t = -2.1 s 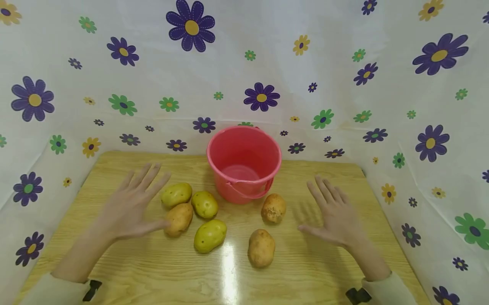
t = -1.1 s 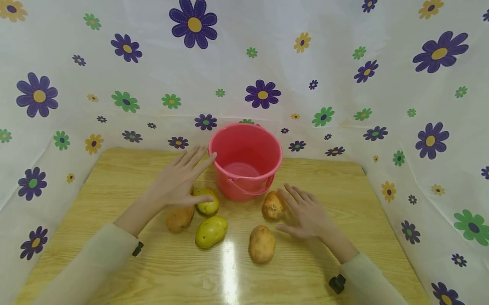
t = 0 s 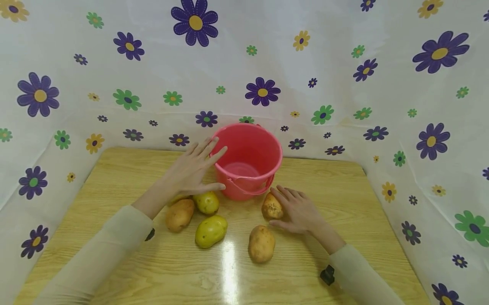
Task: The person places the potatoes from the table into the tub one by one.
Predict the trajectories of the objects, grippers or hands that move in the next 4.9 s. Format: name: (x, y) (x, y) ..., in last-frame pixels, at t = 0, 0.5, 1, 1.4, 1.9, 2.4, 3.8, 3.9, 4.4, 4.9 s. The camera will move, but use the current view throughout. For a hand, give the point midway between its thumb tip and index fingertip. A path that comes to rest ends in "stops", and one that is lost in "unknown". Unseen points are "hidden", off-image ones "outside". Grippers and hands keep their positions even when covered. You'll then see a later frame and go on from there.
round brown potato with dark blemishes: (273, 206) (273, 207) (277, 203) (284, 198) (289, 194) (295, 186) (271, 154) (269, 152) (260, 149) (254, 147)
right hand: (271, 203) (271, 205) (274, 201) (280, 197) (285, 192) (291, 184) (268, 154) (266, 153) (258, 150) (252, 148)

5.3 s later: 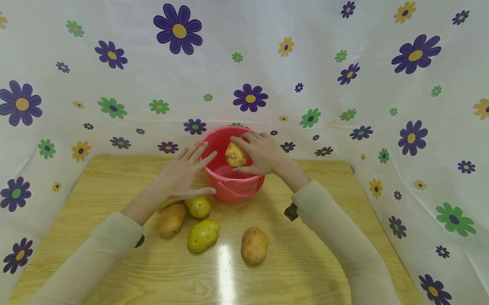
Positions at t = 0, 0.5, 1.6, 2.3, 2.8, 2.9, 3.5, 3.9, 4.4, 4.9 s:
round brown potato with dark blemishes: (237, 154) (236, 157) (235, 174) stops
right hand: (234, 154) (233, 156) (237, 155) (247, 168) (250, 188) (251, 192) (250, 222) (247, 241) (248, 251) (248, 249)

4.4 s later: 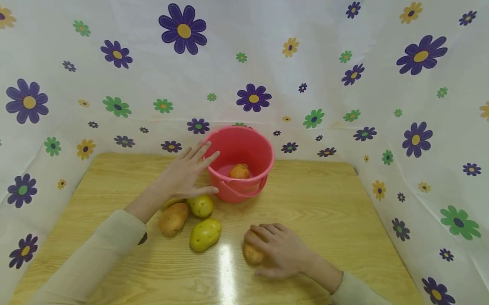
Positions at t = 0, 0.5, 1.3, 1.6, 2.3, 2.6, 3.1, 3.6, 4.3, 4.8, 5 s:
oval tan potato: (254, 247) (255, 246) (254, 245) (255, 242) (260, 229) (261, 222) (259, 213) (256, 199) (250, 178) (250, 160) (249, 157)
right hand: (251, 250) (250, 249) (249, 246) (250, 244) (255, 232) (256, 226) (253, 216) (250, 203) (245, 183) (245, 165) (244, 161)

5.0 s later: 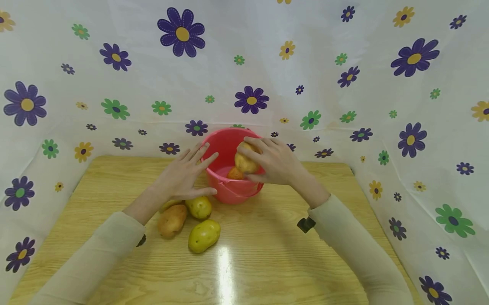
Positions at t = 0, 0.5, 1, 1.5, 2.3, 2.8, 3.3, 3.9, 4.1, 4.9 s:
oval tan potato: (248, 158) (246, 153) (245, 154) (246, 156) (249, 170) (249, 170) hidden hidden hidden hidden
right hand: (243, 162) (242, 158) (242, 158) (242, 160) (242, 154) (245, 152) (250, 156) (257, 162) stops

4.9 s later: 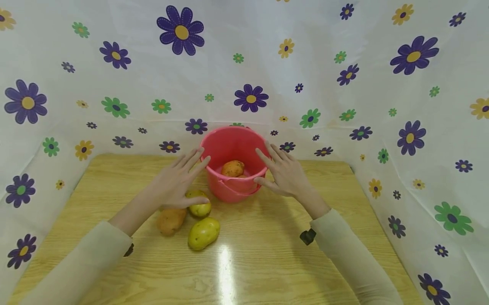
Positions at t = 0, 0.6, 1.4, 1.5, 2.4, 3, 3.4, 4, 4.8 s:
large yellow-green potato: (203, 234) (203, 234) (203, 234) (203, 234) (206, 234) (209, 233) (212, 233) (221, 228) (229, 192)
left hand: (212, 178) (205, 197) (211, 230) (211, 231) (215, 237) (218, 234) (220, 235) (230, 230) (241, 195)

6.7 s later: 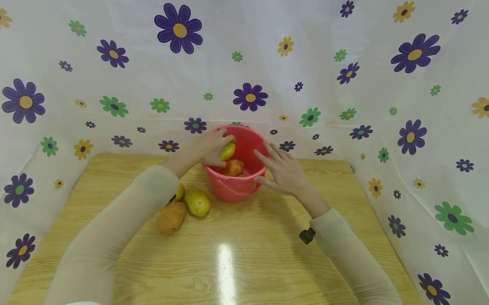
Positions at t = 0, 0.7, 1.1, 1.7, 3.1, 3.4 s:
large yellow-green potato: (225, 152) (219, 170) stops
left hand: (233, 153) (233, 152) (232, 152) (231, 161) (203, 182) (196, 194)

